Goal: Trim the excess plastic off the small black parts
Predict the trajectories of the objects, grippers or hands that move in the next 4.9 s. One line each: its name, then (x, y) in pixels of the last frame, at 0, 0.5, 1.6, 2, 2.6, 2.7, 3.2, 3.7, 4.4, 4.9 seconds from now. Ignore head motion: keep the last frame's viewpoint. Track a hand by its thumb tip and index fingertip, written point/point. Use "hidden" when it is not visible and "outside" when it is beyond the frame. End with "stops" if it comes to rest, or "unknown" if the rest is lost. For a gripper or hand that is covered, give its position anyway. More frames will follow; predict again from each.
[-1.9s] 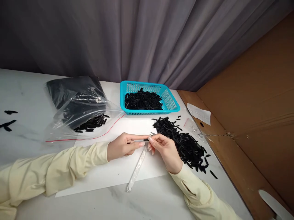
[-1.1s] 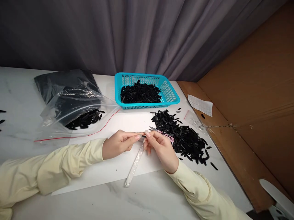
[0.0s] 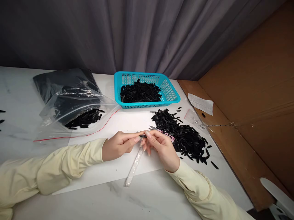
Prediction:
small black plastic part: hidden hidden hidden hidden hidden hidden (145, 138) (143, 138) (143, 144) (145, 140)
left hand: (140, 138)/(147, 132) (140, 138)/(148, 133) (136, 144)/(146, 133) (133, 127)/(143, 123) (133, 118)/(140, 141) (134, 118)/(143, 137) (141, 142)/(147, 132) (139, 141)/(147, 134) (141, 143)/(147, 135) (140, 141)/(147, 139)
right hand: (147, 133)/(145, 139) (147, 133)/(145, 141) (146, 136)/(144, 144) (164, 126)/(165, 130) (124, 140)/(123, 142) (125, 139)/(124, 143) (146, 139)/(146, 136) (147, 138)/(147, 138) (145, 146)/(139, 138) (149, 140)/(154, 138)

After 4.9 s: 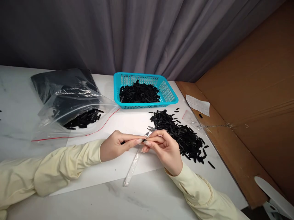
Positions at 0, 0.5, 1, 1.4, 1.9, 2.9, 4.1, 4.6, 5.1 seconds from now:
left hand: (139, 140)/(145, 139) (138, 140)/(145, 139) (136, 141)/(146, 139) (136, 141)/(145, 136) (136, 143)/(146, 134) (129, 115)/(125, 134) (129, 113)/(131, 130) (141, 130)/(144, 131) (141, 135)/(145, 128)
right hand: (147, 140)/(152, 138) (149, 138)/(151, 137) (148, 139)/(151, 138) (147, 140)/(150, 138) (146, 139)/(149, 137) (124, 135)/(118, 136) (128, 134)/(122, 136) (142, 135)/(144, 138) (144, 135)/(140, 142)

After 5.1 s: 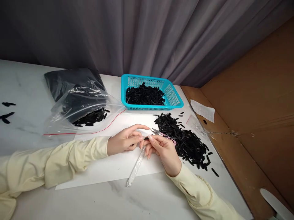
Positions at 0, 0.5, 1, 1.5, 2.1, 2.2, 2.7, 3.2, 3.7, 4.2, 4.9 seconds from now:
left hand: (147, 136)/(150, 130) (142, 134)/(150, 131) (142, 136)/(150, 131) (141, 136)/(151, 131) (139, 123)/(149, 129) (138, 120)/(149, 130) (137, 118)/(147, 131) (146, 133)/(153, 133) (146, 135)/(156, 138) (144, 135)/(156, 139) (143, 135)/(155, 141)
right hand: (149, 136)/(145, 144) (149, 137)/(145, 146) (151, 139)/(146, 145) (151, 139)/(146, 145) (165, 105)/(162, 103) (160, 100)/(159, 95) (132, 137)/(128, 138) (151, 140)/(144, 137) (155, 141)/(152, 135) (156, 142)/(151, 138) (155, 143)/(153, 139)

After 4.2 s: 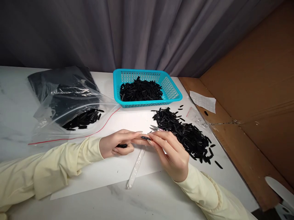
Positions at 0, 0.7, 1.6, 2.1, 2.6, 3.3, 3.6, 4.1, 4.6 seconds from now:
left hand: (141, 134)/(154, 138) (139, 135)/(153, 140) (138, 139)/(150, 147) (141, 139)/(151, 149) (142, 143)/(151, 149) (142, 142)/(150, 151) (139, 131)/(150, 142) (133, 118)/(140, 135) (140, 128)/(144, 139)
right hand: (154, 141)/(148, 137) (153, 142)/(150, 138) (153, 142)/(147, 141) (150, 144)/(146, 140) (152, 144)/(146, 143) (150, 145)/(146, 144) (160, 134)/(156, 132) (128, 141)/(122, 141) (137, 138)/(138, 140)

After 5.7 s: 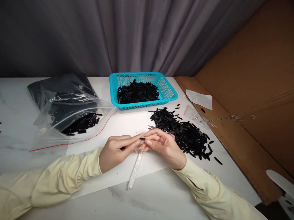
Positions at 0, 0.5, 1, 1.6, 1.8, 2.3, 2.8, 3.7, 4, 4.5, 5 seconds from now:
handful of small black plastic parts: (123, 149) (122, 149) (122, 150) (122, 148) (121, 147) (120, 143) (123, 142) (122, 143) (120, 143) stops
small black plastic part: hidden hidden hidden hidden hidden hidden (135, 134) (140, 135) stops
left hand: (137, 142)/(145, 135) (138, 143)/(147, 134) (137, 143)/(147, 135) (137, 143)/(145, 137) (137, 138)/(143, 132) (126, 119)/(136, 130) (134, 126)/(140, 129) (138, 138)/(141, 134) (136, 137)/(140, 134) (136, 136)/(139, 135) (135, 137)/(141, 132)
right hand: (147, 141)/(147, 138) (146, 142)/(148, 139) (145, 143)/(148, 138) (145, 144)/(148, 139) (148, 135)/(150, 132) (125, 135)/(121, 135) (137, 132)/(137, 133) (142, 138)/(145, 129) (145, 134)/(145, 128) stops

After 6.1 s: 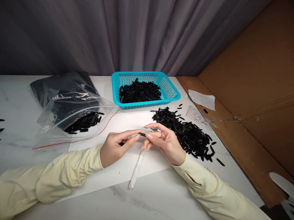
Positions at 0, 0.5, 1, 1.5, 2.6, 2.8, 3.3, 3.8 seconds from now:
handful of small black plastic parts: (121, 144) (122, 140) (122, 137) (121, 136) (125, 137) (125, 140) (126, 143) (124, 141)
left hand: (137, 137)/(144, 132) (137, 134)/(143, 129) (125, 116)/(134, 122) (123, 113)/(130, 124) (140, 135)/(145, 127) (141, 138)/(146, 133) (142, 141)/(147, 135) (139, 136)/(145, 133)
right hand: (147, 135)/(145, 129) (147, 134)/(146, 126) (125, 124)/(123, 119) (121, 134)/(120, 136) (143, 145)/(141, 134) (145, 137)/(147, 135) (144, 135)/(147, 139) (147, 133)/(147, 135)

